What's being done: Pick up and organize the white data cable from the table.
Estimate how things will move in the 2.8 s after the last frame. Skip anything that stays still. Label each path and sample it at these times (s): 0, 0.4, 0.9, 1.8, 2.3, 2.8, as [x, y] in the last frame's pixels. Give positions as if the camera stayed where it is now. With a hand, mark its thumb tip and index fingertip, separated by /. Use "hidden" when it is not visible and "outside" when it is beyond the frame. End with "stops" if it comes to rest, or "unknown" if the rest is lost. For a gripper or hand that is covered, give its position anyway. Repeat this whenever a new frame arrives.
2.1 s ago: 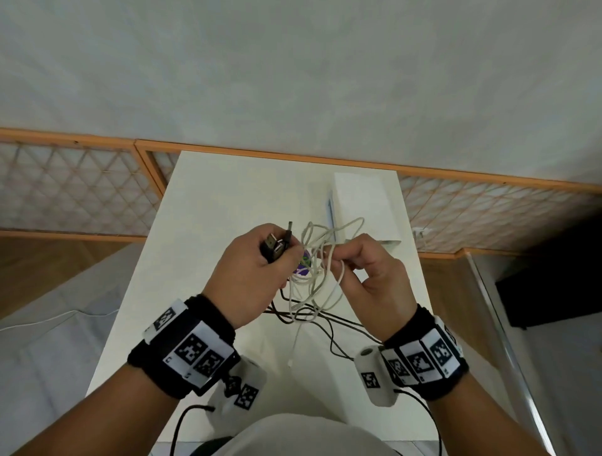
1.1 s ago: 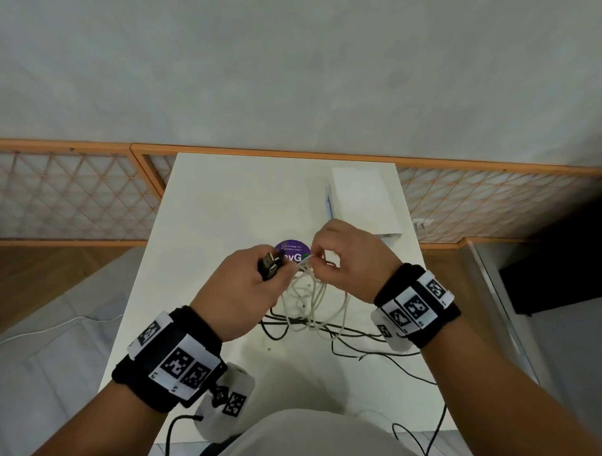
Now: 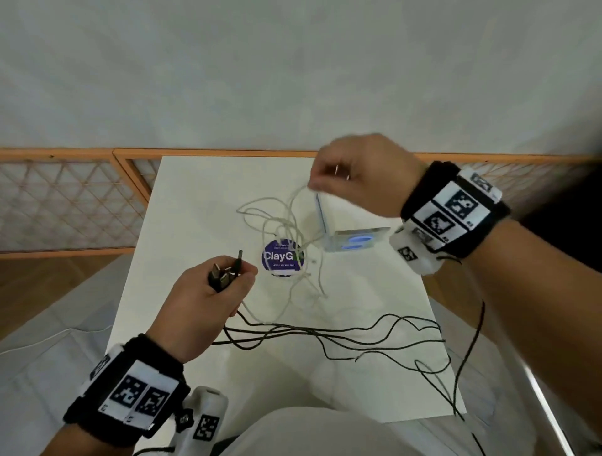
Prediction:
bunch of black data cables: [292, 331] [291, 325] [302, 322] [300, 323] [303, 313] [290, 325]
white data cable: [282, 216] [297, 201] [289, 217] [226, 200] [248, 232] [319, 198]
off-white data cable: [287, 254] [292, 272] [294, 299] [284, 295] [290, 296] [308, 297]
left hand: [248, 272]/[254, 275] [248, 270]/[254, 273] [287, 266]/[287, 276] [283, 276]/[263, 295] [290, 271]/[280, 286] [283, 262]/[291, 268]
right hand: [312, 167]/[319, 171] [318, 139]/[321, 145] [301, 186]/[306, 189] [322, 225]/[319, 209] [306, 238]/[302, 249] [340, 214]/[331, 228]

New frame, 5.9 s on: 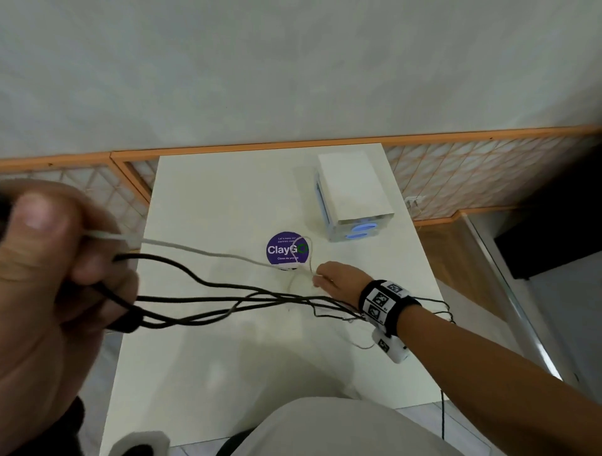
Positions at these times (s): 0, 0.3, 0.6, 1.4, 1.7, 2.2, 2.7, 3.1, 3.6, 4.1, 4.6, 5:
bunch of black data cables: hidden [278, 322] [295, 322] hidden hidden [277, 343] [306, 328] [317, 329] [268, 316] [264, 310] [259, 292] [262, 300]
white data cable: [235, 257] [286, 226] [342, 290] [275, 214] [281, 228] [318, 297] [286, 326] [306, 329] [363, 300] [356, 302] [368, 302] [372, 303]
off-white data cable: [303, 275] [331, 310] [312, 307] [292, 291] [293, 252] [294, 235] stops
right hand: [315, 279]/[321, 288] [303, 267]/[313, 274] [280, 272]/[278, 280] [315, 265]/[320, 277] [301, 204]/[295, 214] [329, 247]/[337, 257] [464, 288]/[471, 292] [367, 284]/[368, 269] [252, 324]/[252, 315] [252, 328]/[259, 328] [259, 299]/[269, 318] [260, 287]/[264, 319]

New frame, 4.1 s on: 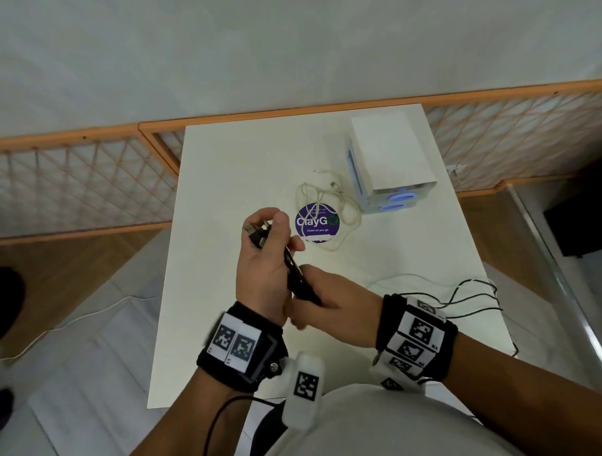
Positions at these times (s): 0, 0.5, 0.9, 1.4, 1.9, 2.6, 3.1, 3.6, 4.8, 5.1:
bunch of black data cables: [299, 282] [294, 264] [297, 272] [307, 274] [302, 259] [314, 286] [316, 297] [319, 262] [335, 283] [344, 273]
white data cable: [400, 276] [414, 277] [420, 278] [432, 279] [422, 272] [308, 268] [309, 265] [314, 252] hidden hidden
off-white data cable: [325, 209] [325, 209] [325, 209] [325, 209] [325, 209] [325, 209] [313, 200] [284, 218] [375, 245] [365, 251]
left hand: [283, 214]/[283, 214] [264, 217]/[295, 219] [274, 221]/[310, 229] [289, 231]/[317, 245] [324, 247]/[332, 240] [279, 240]/[277, 266] [285, 255]/[278, 281] [289, 211]/[291, 216] [312, 235]/[309, 233] [352, 227]/[337, 231]
right hand: [287, 299]/[294, 300] [294, 270]/[304, 290] [295, 258]/[299, 291] [297, 290]/[306, 294] [306, 276]/[305, 287] [339, 218]/[332, 217] [320, 207]/[325, 213] [335, 238]/[337, 238] [387, 202]/[376, 185] [379, 197]/[366, 199]

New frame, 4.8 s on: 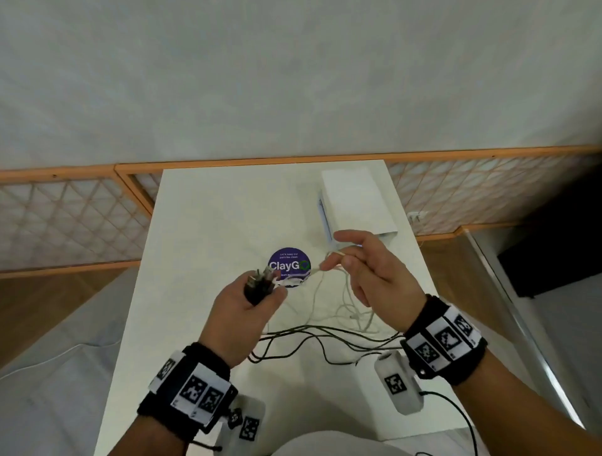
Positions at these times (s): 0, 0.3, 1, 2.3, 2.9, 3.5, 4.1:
bunch of black data cables: [301, 334] [309, 326] [309, 343] [315, 342] [336, 347] [341, 347] [341, 337]
white data cable: hidden hidden [319, 308] [325, 329] hidden hidden hidden
off-white data cable: [339, 296] [327, 304] [329, 267] [355, 287] [359, 309] [388, 289] [367, 312]
left hand: [280, 286]/[278, 283] [316, 281]/[303, 284] [264, 281]/[267, 289] [276, 296]/[255, 318] [347, 329]/[341, 314] [306, 315]/[308, 325] [313, 309]/[318, 312]
right hand: [349, 256]/[339, 241] [340, 254]/[328, 256] [414, 210]/[412, 212] [446, 228]/[445, 233] [381, 288]/[381, 291] [526, 224]/[524, 229] [456, 311]/[458, 310]

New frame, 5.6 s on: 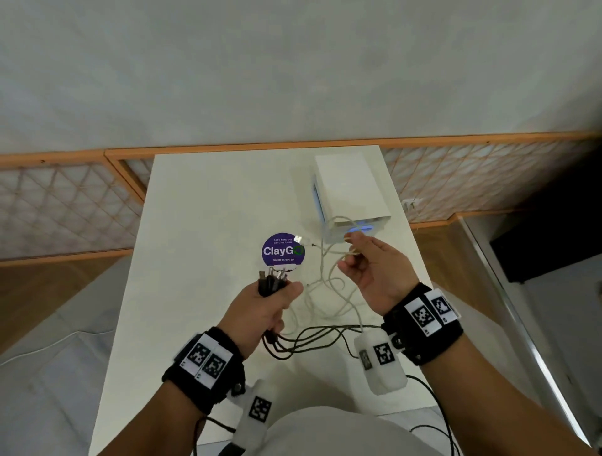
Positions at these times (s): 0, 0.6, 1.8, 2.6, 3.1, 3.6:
bunch of black data cables: [303, 338] [293, 331] [283, 303] [284, 308] [289, 314] [326, 334]
off-white data cable: [331, 273] [307, 275] [370, 279] [345, 286] [323, 285] [343, 301]
left hand: [299, 284]/[290, 295] [280, 263]/[286, 276] [167, 252]/[163, 269] [194, 249]/[190, 264] [243, 269]/[233, 274] [322, 319]/[311, 321]
right hand: [352, 234]/[347, 239] [324, 259]/[317, 263] [523, 244]/[509, 243] [341, 307]/[350, 300] [341, 299]/[335, 300] [360, 270]/[346, 275]

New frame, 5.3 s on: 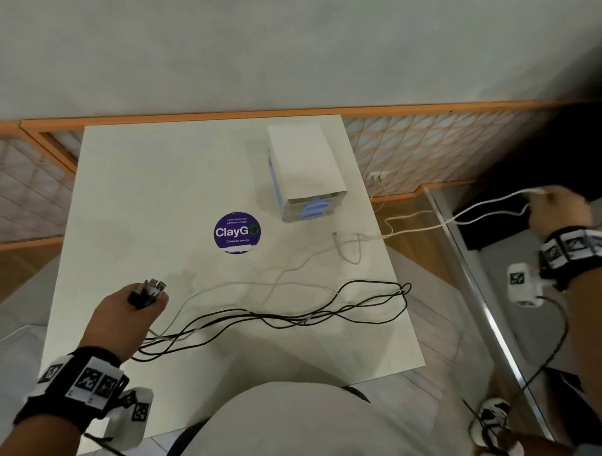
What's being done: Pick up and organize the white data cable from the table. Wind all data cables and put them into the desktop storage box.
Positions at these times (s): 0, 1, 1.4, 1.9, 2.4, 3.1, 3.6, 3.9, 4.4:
bunch of black data cables: [259, 318] [257, 321] [263, 312] [236, 276] [239, 255] [255, 255] [270, 205] [259, 188] [239, 173]
white data cable: [235, 284] [210, 293] [229, 277] hidden hidden hidden hidden hidden hidden
off-white data cable: [353, 243] [324, 265] [319, 268] [334, 247] [346, 270] hidden hidden hidden [290, 277]
left hand: [166, 297]/[156, 312] [165, 307]/[157, 319] [194, 284]/[181, 301] [250, 224]/[245, 226] [254, 195]/[246, 213] [238, 245]/[229, 185] [254, 203]/[251, 221] [243, 160]/[261, 175] [265, 100]/[241, 127]
right hand: [527, 190]/[525, 198] [387, 252]/[393, 257] [370, 251]/[372, 246] [224, 279]/[209, 276] [223, 266]/[224, 285] [255, 248]/[266, 256] [260, 221]/[267, 208] [242, 212]/[244, 186] [230, 207]/[234, 230]

